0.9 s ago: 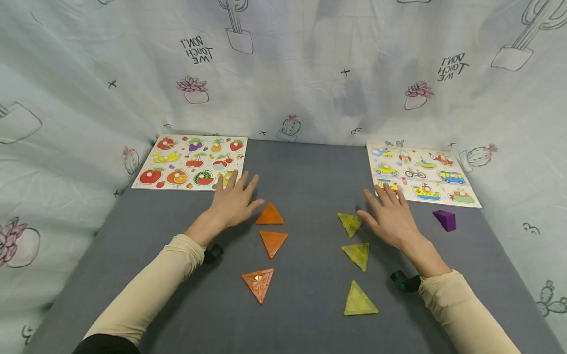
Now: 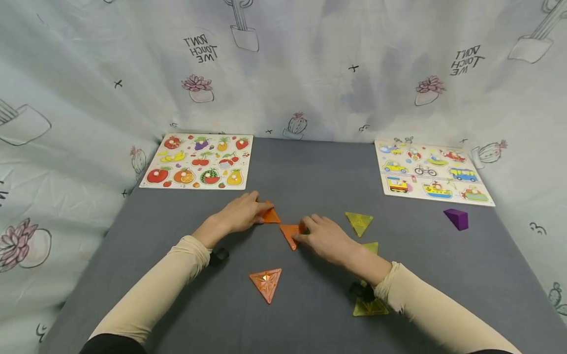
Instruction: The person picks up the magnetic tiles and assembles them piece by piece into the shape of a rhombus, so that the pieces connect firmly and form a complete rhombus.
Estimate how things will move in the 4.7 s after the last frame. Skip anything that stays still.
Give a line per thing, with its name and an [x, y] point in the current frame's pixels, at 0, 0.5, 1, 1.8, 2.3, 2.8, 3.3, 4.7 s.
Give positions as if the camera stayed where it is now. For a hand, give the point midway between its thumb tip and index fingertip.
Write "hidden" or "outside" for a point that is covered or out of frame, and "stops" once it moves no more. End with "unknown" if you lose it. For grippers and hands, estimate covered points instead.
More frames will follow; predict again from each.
orange triangular magnetic tile: [270, 216] [272, 226] [276, 227] [278, 225] [280, 226] hidden hidden [265, 217]
orange triangular magnetic tile: [290, 234] [291, 225] [289, 223] [289, 217] [291, 216] [290, 221] [286, 217] [274, 219]
orange triangular magnetic tile: [267, 283] [267, 283] [267, 283] [270, 284] [245, 251] [271, 224] [275, 227] [266, 224]
left hand: [266, 216] [268, 224] [270, 227] [272, 280] [248, 249] [259, 215] [275, 218] [340, 230]
right hand: [295, 242] [297, 224] [288, 220] [285, 226] [289, 227] [285, 232] [281, 234] [367, 249]

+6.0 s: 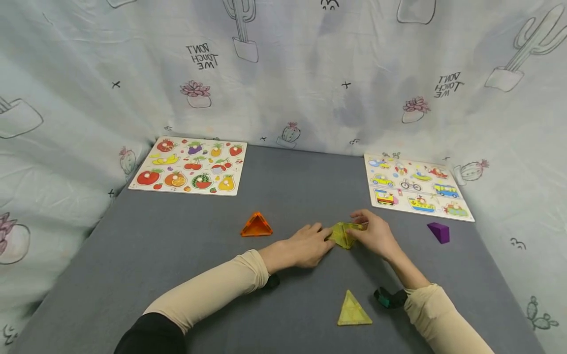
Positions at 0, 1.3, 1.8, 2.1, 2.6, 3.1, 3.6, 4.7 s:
orange triangular magnetic tile: [254, 221] [254, 221] [254, 221] [254, 221] [254, 221] [257, 223] [259, 225] [284, 231]
orange triangular magnetic tile: [263, 224] [263, 224] [263, 224] [263, 224] [263, 224] [264, 226] [266, 227] [292, 236]
orange triangular magnetic tile: [255, 229] [255, 229] [255, 229] [255, 229] [255, 229] [256, 230] [257, 231] [285, 240]
yellow triangular magnetic tile: [338, 234] [324, 236] [330, 239] [329, 240] [336, 239] [338, 239] [336, 236] [319, 240]
yellow triangular magnetic tile: [352, 233] [346, 243] [340, 243] [340, 244] [340, 245] [342, 246] [343, 242] [321, 249]
yellow triangular magnetic tile: [353, 312] [357, 235] [353, 237] [351, 238] [346, 237] [349, 238] [349, 240] [328, 241]
left hand: [329, 250] [318, 244] [321, 244] [319, 240] [334, 236] [298, 216] [262, 216] [281, 239]
right hand: [347, 226] [357, 229] [351, 231] [347, 234] [344, 236] [340, 233] [342, 230] [327, 248]

